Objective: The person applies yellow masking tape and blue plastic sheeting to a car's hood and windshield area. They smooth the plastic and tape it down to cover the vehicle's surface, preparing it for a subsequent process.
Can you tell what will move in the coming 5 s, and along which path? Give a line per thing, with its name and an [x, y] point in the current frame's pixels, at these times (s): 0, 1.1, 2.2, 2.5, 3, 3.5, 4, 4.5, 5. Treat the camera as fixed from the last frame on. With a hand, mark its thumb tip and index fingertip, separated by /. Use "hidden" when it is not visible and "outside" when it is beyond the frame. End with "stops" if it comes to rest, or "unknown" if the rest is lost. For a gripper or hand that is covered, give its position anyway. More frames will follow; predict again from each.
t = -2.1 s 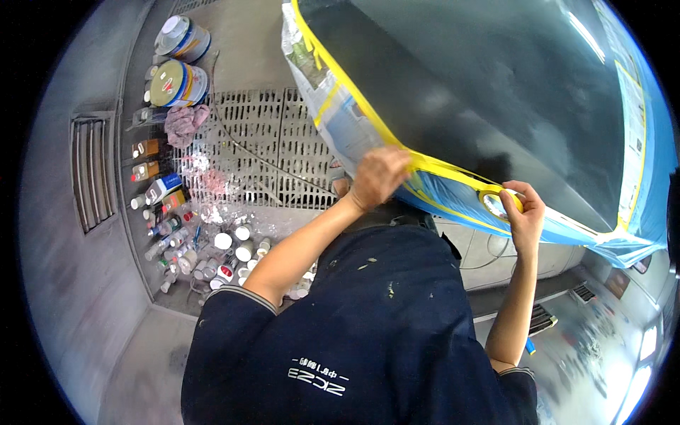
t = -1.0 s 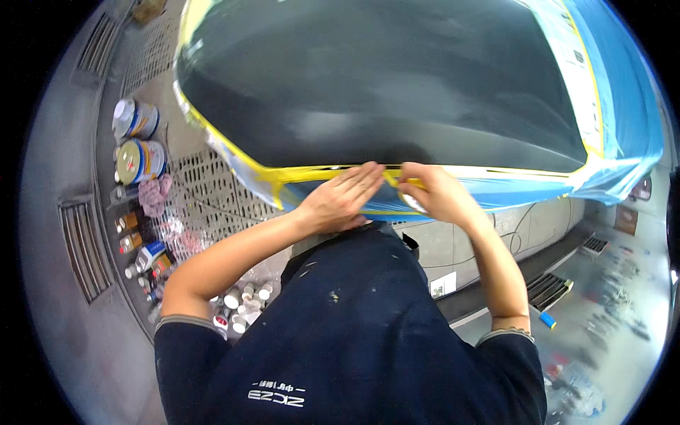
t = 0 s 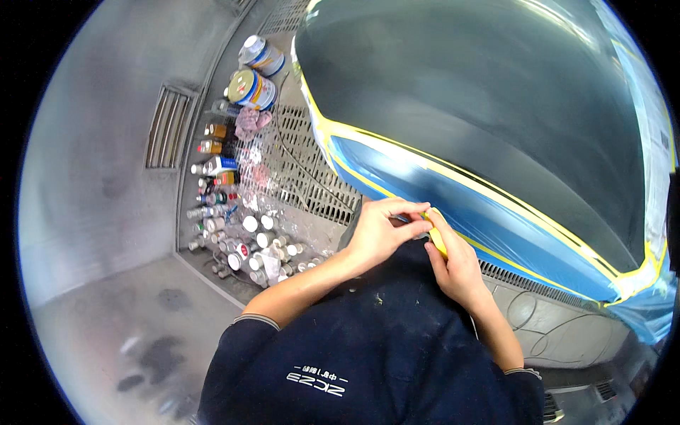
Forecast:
yellow masking tape roll: [436, 233] [480, 196] [503, 225] [531, 236] [527, 235] [524, 228] [595, 278] [588, 265] [589, 266]
left hand: [425, 228]/[428, 209] [348, 130]/[336, 134] [385, 154]/[393, 143] [387, 157]/[395, 143] [430, 179]/[437, 159] [465, 208]/[473, 177] [467, 224]/[479, 182] [464, 228]/[484, 191] [508, 257]/[543, 232]
right hand: [427, 247]/[433, 211] [496, 179]/[499, 176] [521, 225]/[525, 214] [549, 220]/[550, 217] [538, 217]/[542, 213] [531, 210]/[534, 204] [595, 265]/[599, 264] [586, 249]/[593, 258] [585, 250]/[592, 259]

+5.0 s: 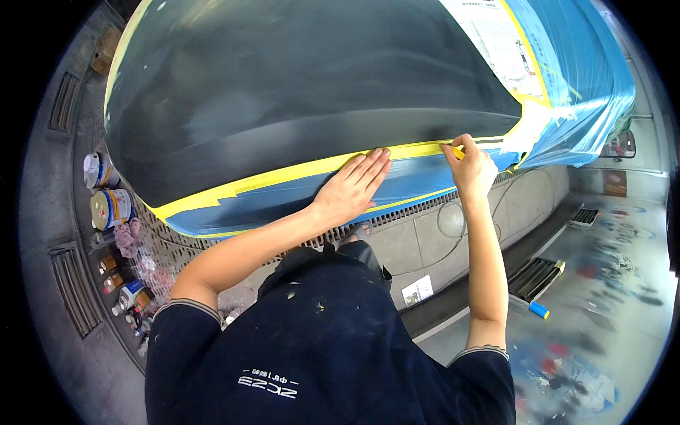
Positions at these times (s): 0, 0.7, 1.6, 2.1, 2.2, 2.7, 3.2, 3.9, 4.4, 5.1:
yellow masking tape roll: [460, 155] [484, 165] [508, 146] [511, 149] [524, 157] [527, 156] [551, 166] [522, 199] [462, 206] [487, 161]
left hand: [372, 206]/[385, 163] [403, 192]/[411, 146] [441, 189]/[455, 153] [483, 173]/[492, 147] [477, 176]/[488, 145] [487, 175]/[492, 140] [492, 169]/[487, 138] [448, 193]/[441, 177] [462, 206]/[449, 192] [208, 195]/[213, 198]
right hand: [445, 145]/[459, 147] [478, 176]/[475, 151] [499, 143]/[506, 144] [506, 151]/[508, 141] [519, 161]/[516, 144] [524, 154]/[518, 151] [545, 161]/[547, 164] [522, 190]/[520, 191] [460, 224]/[452, 200] [494, 155]/[490, 141]

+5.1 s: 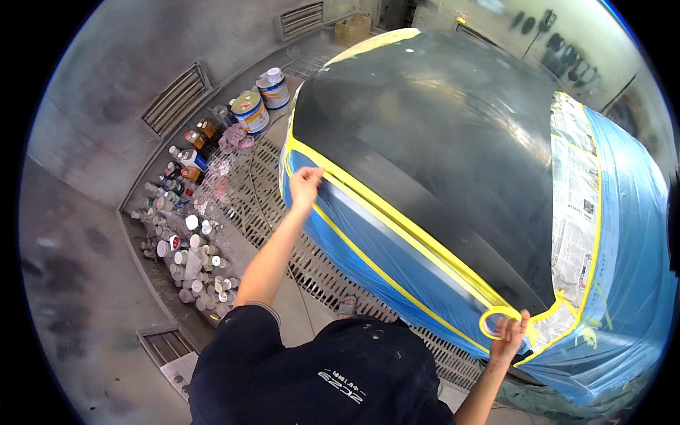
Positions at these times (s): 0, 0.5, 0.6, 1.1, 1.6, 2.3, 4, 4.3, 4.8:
yellow masking tape roll: [499, 323] [495, 318] [493, 314] [490, 313] [536, 355] [534, 346] [489, 398] [469, 408] [496, 387]
left hand: [329, 172]/[327, 177] [323, 162]/[307, 167] [336, 172]/[319, 163] [450, 301]/[442, 259] [445, 298]/[451, 265] [499, 350]/[522, 330] [511, 353]/[530, 342] [481, 403]/[487, 398] [529, 347]/[532, 346]
right hand: [507, 320]/[513, 310] [507, 307]/[511, 305] [505, 305]/[509, 304] [498, 303]/[502, 301] [538, 347]/[538, 347] [533, 339]/[535, 342] [484, 399]/[490, 399] [460, 406]/[468, 406] [491, 385]/[507, 381]

